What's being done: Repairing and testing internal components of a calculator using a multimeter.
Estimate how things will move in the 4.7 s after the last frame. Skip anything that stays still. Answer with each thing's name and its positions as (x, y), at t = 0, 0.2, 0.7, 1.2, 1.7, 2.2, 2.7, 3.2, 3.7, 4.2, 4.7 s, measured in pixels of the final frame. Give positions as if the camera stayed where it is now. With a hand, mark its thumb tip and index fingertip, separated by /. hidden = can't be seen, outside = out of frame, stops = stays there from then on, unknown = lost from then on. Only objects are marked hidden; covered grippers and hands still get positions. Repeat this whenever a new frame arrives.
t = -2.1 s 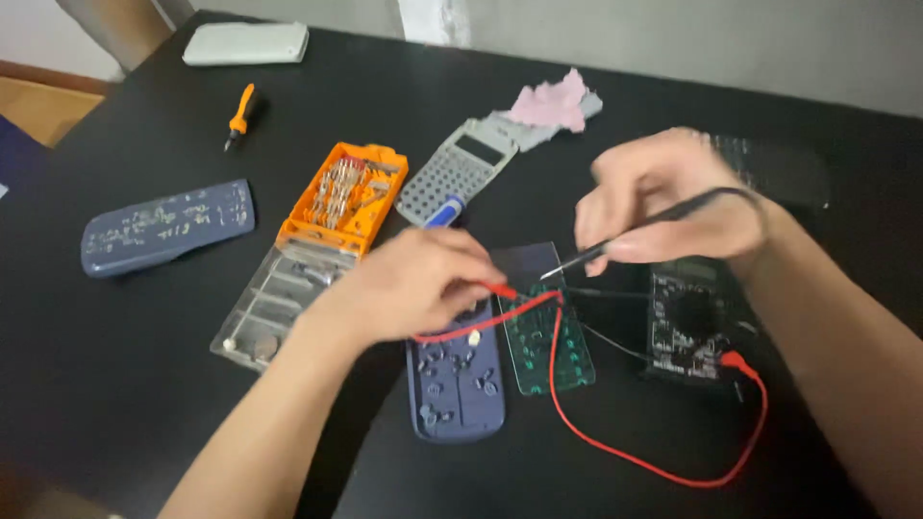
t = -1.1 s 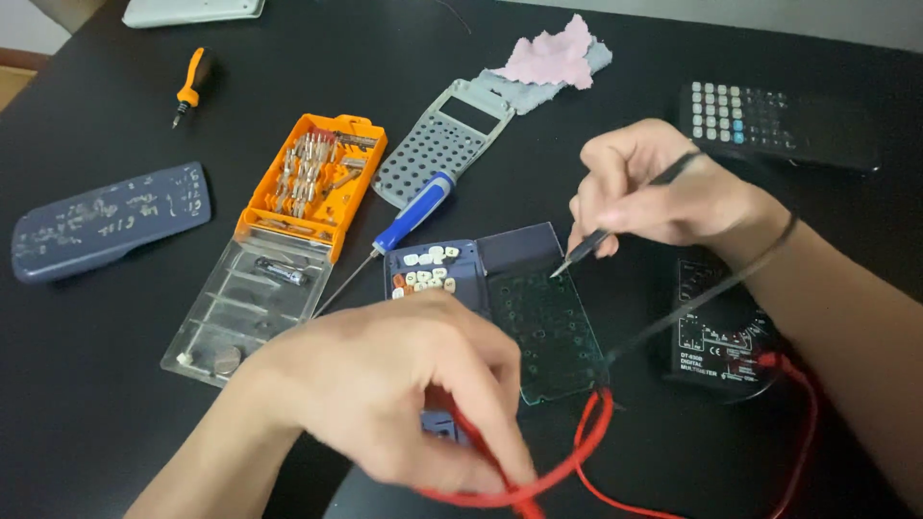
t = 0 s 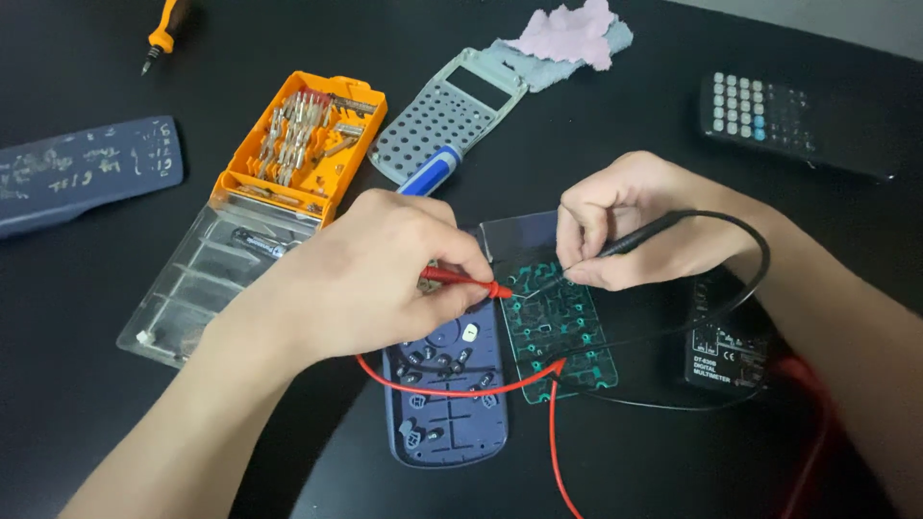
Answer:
red multimeter probe: (461, 281) (463, 283) (480, 293) (497, 302) (487, 302) (488, 289) (540, 224) (539, 251) (495, 192) (634, 393) (549, 343)
black multimeter probe: (613, 249) (618, 252) (607, 282) (747, 150) (750, 213) (783, 176) outside outside (721, 285) (712, 353) (712, 350)
black digital multimeter: (731, 320) (731, 320) (731, 320) (731, 320) (694, 298) (652, 300) (664, 295) (644, 225) (614, 231) (601, 277) (601, 290)
left hand: (461, 296)/(478, 289) (459, 300)/(480, 291) (476, 306)/(476, 319) (471, 310)/(484, 311) (463, 303)/(475, 301) (470, 304)/(471, 298) (508, 261)/(536, 215) (645, 338)/(655, 268) (600, 271)/(526, 158) (601, 327)/(648, 296) (616, 336)/(644, 255)
right hand: (585, 281)/(614, 269) (583, 288)/(608, 281) (578, 314)/(605, 297) (770, 203)/(716, 205) (771, 401)/(756, 299) (730, 381)/(764, 267) (749, 404)/(849, 283) (874, 444)/outside (632, 337)/(635, 249) (617, 395)/(621, 317) (628, 402)/(638, 324)

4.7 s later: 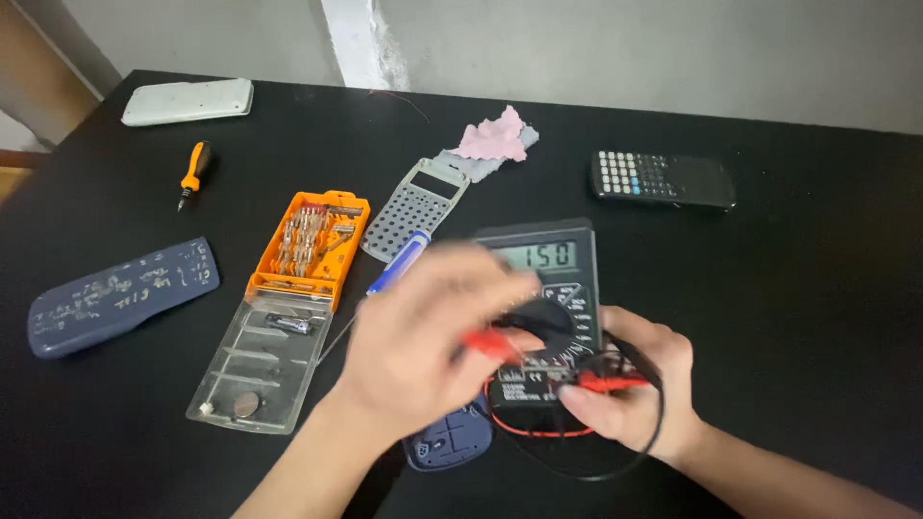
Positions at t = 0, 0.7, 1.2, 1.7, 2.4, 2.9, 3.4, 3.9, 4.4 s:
red multimeter probe: (490, 343) (571, 382) (495, 335) (486, 277) (542, 268) stops
black multimeter probe: (617, 343) (645, 263) (602, 308) (590, 290) (633, 256) (653, 288) (643, 288) stops
black digital multimeter: (541, 317) (610, 485) (610, 497) stops
green calculator circuit board with display: (507, 339) (507, 339) (507, 339) (507, 339) (568, 316) stops
left hand: (532, 334)/(530, 280) (579, 438)/(555, 417) (491, 373)/(513, 351) (484, 305)/(488, 287) (544, 257)/(557, 257) (573, 281)/(569, 268) stops
right hand: (570, 393)/(568, 336) (743, 203)/(641, 253) (566, 312)/(600, 316) (564, 286)/(578, 290) (708, 221)/(611, 232) (623, 262)/(647, 297) stops

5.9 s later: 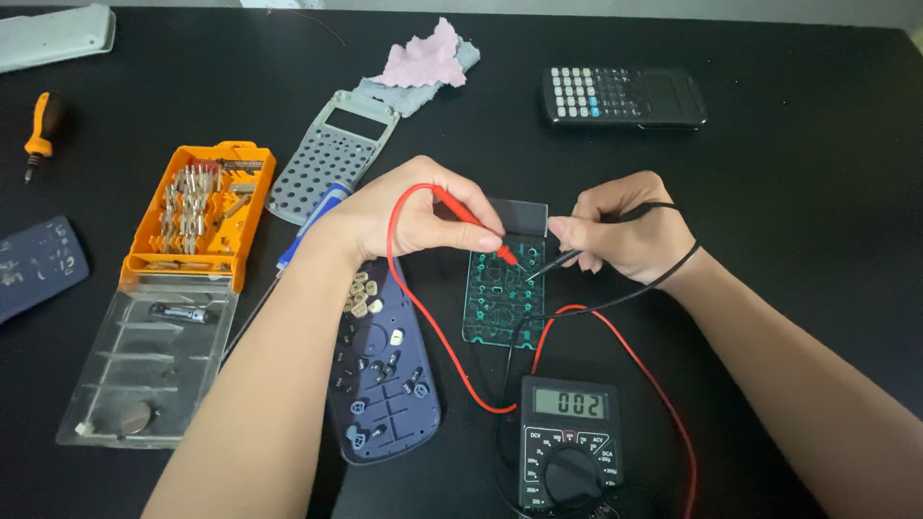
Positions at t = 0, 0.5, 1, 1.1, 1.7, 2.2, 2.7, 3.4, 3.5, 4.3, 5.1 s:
red multimeter probe: (472, 221) (472, 228) (473, 229) (476, 231) (478, 355) (447, 441) (440, 348) (431, 229) (430, 234) stops
black multimeter probe: (591, 242) (590, 244) (589, 247) (590, 248) (557, 293) (548, 319) (565, 268) (581, 261) stops
black digital multimeter: (570, 460) (570, 460) (570, 460) (570, 460) (586, 447) (597, 438) (590, 453) (555, 461) stops
left hand: (504, 244)/(500, 233) (502, 254)/(501, 239) (502, 256)/(499, 243) (503, 259)/(497, 246) (631, 466)/(609, 477) (568, 446)/(566, 454) (593, 499)/(531, 490) (443, 241)/(443, 213) (452, 253)/(452, 228) stops
right hand: (559, 223)/(587, 256) (558, 224)/(586, 257) (556, 225)/(588, 261) (562, 222)/(591, 259) (590, 267)/(544, 341) (635, 257)/(543, 354) (676, 204)/(514, 250) (542, 265)/(543, 263) (545, 265)/(543, 261) stops

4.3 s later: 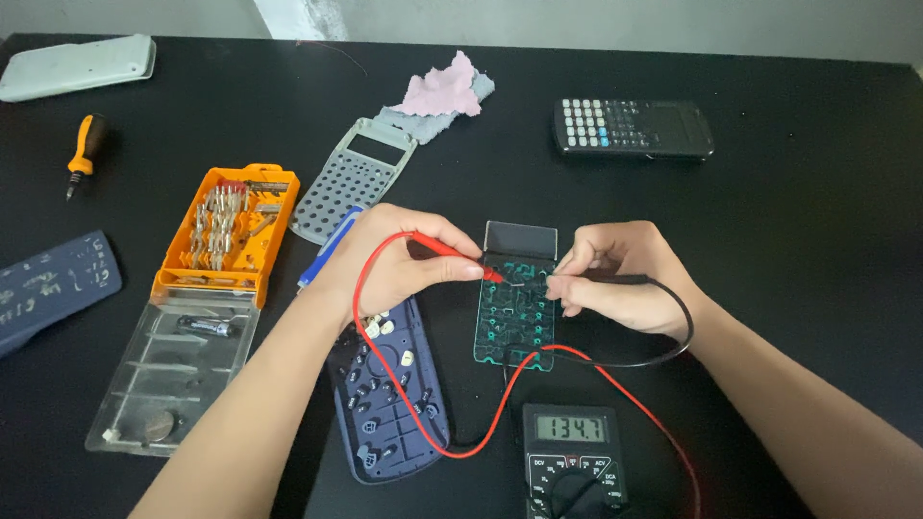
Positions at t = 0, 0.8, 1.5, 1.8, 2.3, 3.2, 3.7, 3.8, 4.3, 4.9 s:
red multimeter probe: (456, 257) (454, 259) (454, 257) (454, 257) (456, 257) (457, 261) (459, 261) (464, 263) (449, 262) (439, 266)
black multimeter probe: (594, 281) (595, 281) (594, 280) (594, 279) (590, 275) (563, 248) (559, 248) (560, 243) (520, 222) (513, 226)
left hand: (479, 275)/(479, 253) (480, 273)/(481, 254) (480, 270)/(479, 253) (479, 269)/(478, 253) (479, 267)/(476, 251) (474, 266)/(475, 257) (478, 272)/(477, 261) (482, 272)/(481, 260) (472, 279)/(466, 261) (466, 279)/(460, 264)
right hand: (564, 281)/(563, 278) (567, 284)/(565, 282) (565, 279)/(562, 285) (565, 279)/(561, 285) (563, 279)/(561, 282) (557, 234)/(546, 252) (549, 247)/(548, 256) (548, 244)/(547, 254) (515, 234)/(515, 241) (499, 241)/(501, 244)

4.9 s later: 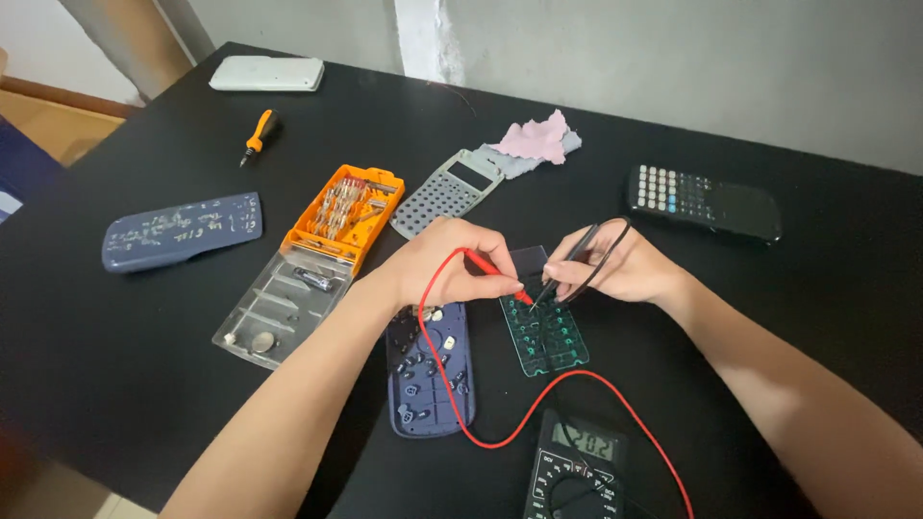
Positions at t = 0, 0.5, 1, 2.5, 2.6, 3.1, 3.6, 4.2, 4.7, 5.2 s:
red multimeter probe: (498, 275) (493, 271) (480, 262) (390, 285) (396, 286) (396, 297) (394, 303) (384, 265) (432, 250) (429, 232)
black multimeter probe: (567, 262) (573, 264) (579, 263) (468, 267) (474, 267) (478, 290) (476, 266) (529, 246) (549, 214) (510, 259)
green calculator circuit board with display: (541, 314) (541, 314) (541, 314) (541, 314) (541, 314) (541, 314) (541, 314) (541, 314) (524, 297) (496, 307)
left hand: (516, 291)/(515, 279) (508, 281)/(506, 272) (499, 263)/(491, 268) (371, 274)/(361, 283) (374, 283)/(366, 281) (378, 293)/(369, 291) (379, 309)/(383, 301) (398, 286)/(406, 276) (437, 270)/(459, 255) (450, 240)/(441, 225)
right hand: (552, 272)/(553, 275) (555, 266)/(557, 273) (562, 267)/(562, 272) (439, 296)/(464, 288) (446, 301)/(471, 288) (465, 310)/(457, 298) (454, 287)/(470, 292) (512, 236)/(494, 232) (534, 201)/(520, 217) (482, 301)/(480, 267)

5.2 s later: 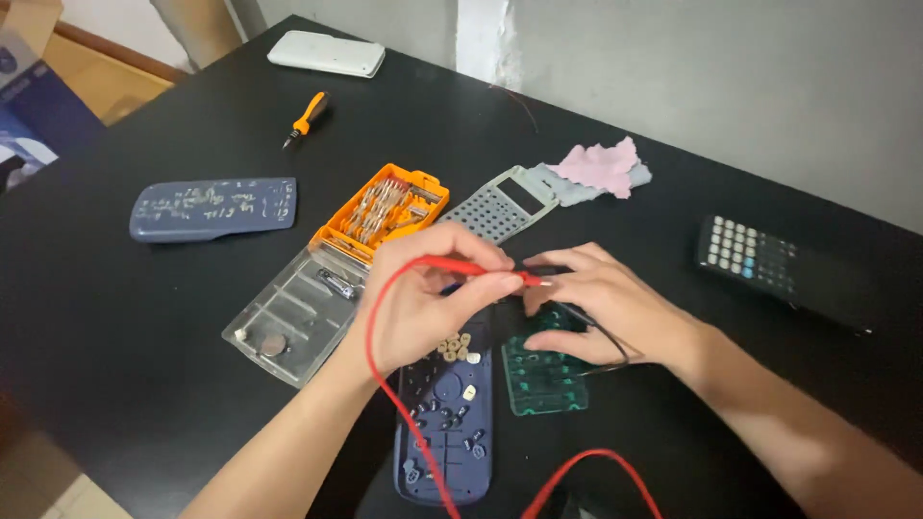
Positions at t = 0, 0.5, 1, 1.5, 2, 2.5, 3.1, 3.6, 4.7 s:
red multimeter probe: (487, 272) (473, 279) (474, 298) (473, 300) (491, 271) (488, 286) (487, 285) (479, 282) (485, 291)
black multimeter probe: (570, 307) (590, 291) (583, 292) (585, 291) (573, 288) stops
left hand: (511, 286)/(504, 265) (478, 290)/(481, 279) (492, 307)/(487, 310) (493, 310)/(485, 313) (504, 276)/(492, 286) (506, 293)/(498, 296) (506, 293)/(503, 296) (500, 281)/(497, 297) (507, 296)/(491, 306)
right hand: (530, 351)/(532, 309) (633, 218)/(573, 299) (550, 289)/(558, 314) (546, 287)/(558, 313) (542, 284)/(550, 302) (545, 281)/(543, 294) (542, 278)/(542, 292) (549, 280)/(544, 297) (541, 275)/(546, 296)

